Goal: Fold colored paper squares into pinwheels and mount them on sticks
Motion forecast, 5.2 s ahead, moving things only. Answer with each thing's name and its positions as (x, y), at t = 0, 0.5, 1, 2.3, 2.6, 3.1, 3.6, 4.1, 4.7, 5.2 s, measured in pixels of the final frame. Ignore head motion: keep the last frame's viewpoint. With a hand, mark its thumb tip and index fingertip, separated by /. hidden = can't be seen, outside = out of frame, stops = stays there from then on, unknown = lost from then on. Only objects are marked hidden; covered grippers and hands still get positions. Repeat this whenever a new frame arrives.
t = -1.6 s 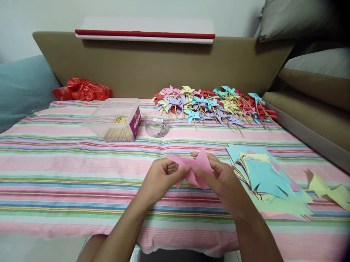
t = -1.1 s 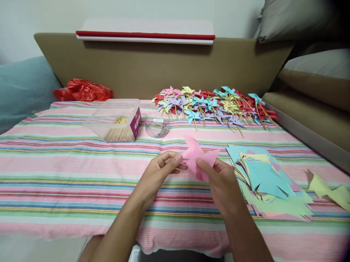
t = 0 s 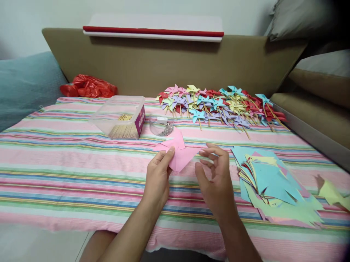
pink paper pinwheel: (177, 152) (183, 153) (186, 152) (191, 152) (189, 152) (182, 152) (176, 144) (176, 154) (161, 147) (149, 145)
left hand: (177, 148)/(175, 154) (181, 150)/(177, 161) (187, 153)/(184, 164) (193, 159)/(188, 165) (191, 156)/(182, 168) (182, 152)/(176, 163) (175, 147)/(171, 158) (174, 153)/(170, 167) (152, 147)/(160, 157) (140, 144)/(150, 154)
right hand: (197, 162)/(203, 151) (190, 166)/(187, 167) (196, 159)/(195, 161) (194, 158)/(195, 159) (192, 159)/(193, 159) (189, 165)/(192, 158) (194, 158)/(200, 148) (199, 153)/(198, 152) (161, 127)/(163, 125) unknown

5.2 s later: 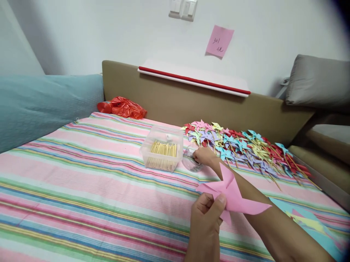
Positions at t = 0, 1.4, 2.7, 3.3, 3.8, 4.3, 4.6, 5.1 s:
pink paper pinwheel: (229, 194) (237, 184) (271, 207) (274, 209) (278, 213) (281, 216) (281, 217) (280, 219)
left hand: (225, 193)/(224, 203) (240, 188)/(230, 190) (272, 215)/(264, 226) (277, 219)/(270, 228) (278, 221)/(270, 230) (283, 223)/(276, 234) (279, 224)/(273, 232) (276, 223)/(269, 227)

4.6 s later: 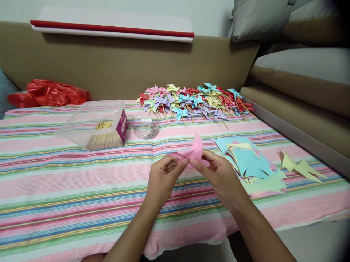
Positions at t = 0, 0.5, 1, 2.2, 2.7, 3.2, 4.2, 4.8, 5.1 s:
pink paper pinwheel: (192, 154) (193, 156) (193, 157) (193, 121) (195, 123) (194, 124) (201, 118) (171, 153) (168, 152)
wooden stick: hidden hidden hidden hidden hidden (97, 100) (165, 145) (167, 141) (169, 144)
left hand: (190, 160)/(186, 169) (189, 161)/(185, 166) (188, 162)/(186, 166) (59, 102)/(75, 107) unknown
right hand: (192, 160)/(187, 155) (192, 159)/(188, 157) (190, 159)/(188, 160) (191, 120)/(192, 123) (194, 121)/(191, 121) (193, 123)/(190, 124) (197, 120)/(197, 128) (173, 148)/(173, 144) (174, 146)/(171, 143)

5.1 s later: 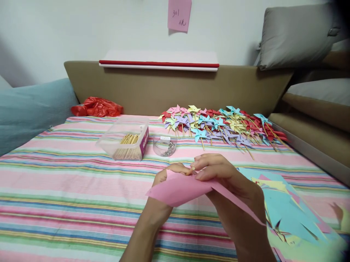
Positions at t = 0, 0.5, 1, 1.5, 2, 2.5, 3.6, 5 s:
pink paper pinwheel: (191, 187) (191, 188) (191, 190) (191, 191) (189, 191) (186, 194) (181, 194) (192, 157)
wooden stick: (190, 172) (190, 172) (189, 174) (186, 175) (185, 177) (182, 179) (180, 178) (179, 184)
left hand: (185, 180)/(183, 175) (187, 177)/(185, 180) (187, 182)/(187, 178) (185, 183)/(186, 176) (183, 180)/(185, 179) (178, 182)/(181, 181) (177, 183)/(179, 181) (188, 175)/(190, 184)
right hand: (197, 180)/(197, 180) (200, 178)/(196, 181) (198, 180)/(197, 182) (196, 182)/(194, 183) (193, 182)/(192, 183) (190, 186)/(191, 186) (189, 184)/(187, 184) (199, 156)/(203, 152)

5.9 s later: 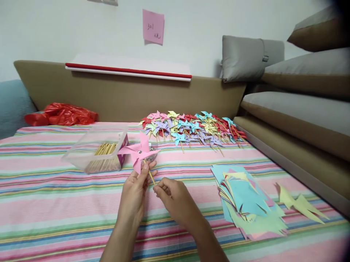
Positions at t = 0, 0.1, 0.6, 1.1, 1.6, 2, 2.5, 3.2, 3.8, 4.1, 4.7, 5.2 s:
pink paper pinwheel: (140, 152) (142, 151) (230, 142) (226, 139) (229, 139) stops
wooden stick: (150, 175) (154, 172) (239, 155) (232, 150) (235, 151) stops
light blue paper square: (248, 195) (248, 195) (248, 195) (248, 195) (248, 195) (248, 195) (248, 195) (244, 193) (285, 175) (211, 182) (185, 181) (187, 180)
left hand: (151, 163)/(151, 161) (155, 163)/(154, 160) (168, 170)/(172, 172) (165, 169)/(169, 173) (166, 170)/(170, 174) (171, 171)/(173, 174) (177, 174)/(177, 179) outside/(264, 234) (263, 212)/(253, 198) (189, 175)/(194, 167) (186, 180)/(182, 176) (187, 178)/(182, 167)
right hand: (155, 188)/(158, 198) (161, 184)/(163, 195) (239, 159)/(242, 158) (235, 157)/(238, 156) (250, 157)/(255, 162) (255, 213)/(248, 191) (253, 211)/(244, 195) (254, 201)/(248, 199) (306, 173)/(286, 163) (222, 172)/(212, 158) (196, 179)/(197, 162) (196, 199)/(191, 197)

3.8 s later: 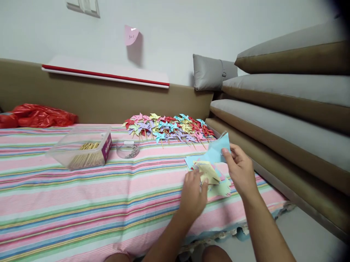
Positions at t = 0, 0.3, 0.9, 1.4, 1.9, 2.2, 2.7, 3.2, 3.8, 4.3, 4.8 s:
light blue paper square: (214, 151) (172, 158) (157, 164) (159, 163) (163, 160) (163, 160) (164, 160) (162, 161) (168, 173) (173, 162) (170, 162)
left hand: (208, 179)/(207, 174) (156, 155)/(164, 154) (158, 163)/(156, 162) (158, 161)/(157, 156) (161, 164)/(163, 159) (163, 163)/(164, 157) (165, 164)/(167, 164) (165, 164)/(164, 164) (168, 174)/(167, 174) (170, 170)/(170, 167) (169, 167)/(169, 165)
right hand: (225, 149)/(220, 146) (179, 153)/(176, 147) (166, 162)/(169, 152) (165, 176)/(162, 175) (170, 166)/(168, 169) (170, 165)/(170, 169) (169, 166)/(168, 169) (168, 166)/(172, 164) (169, 173)/(166, 174) (173, 162)/(171, 160) (171, 163)/(168, 161)

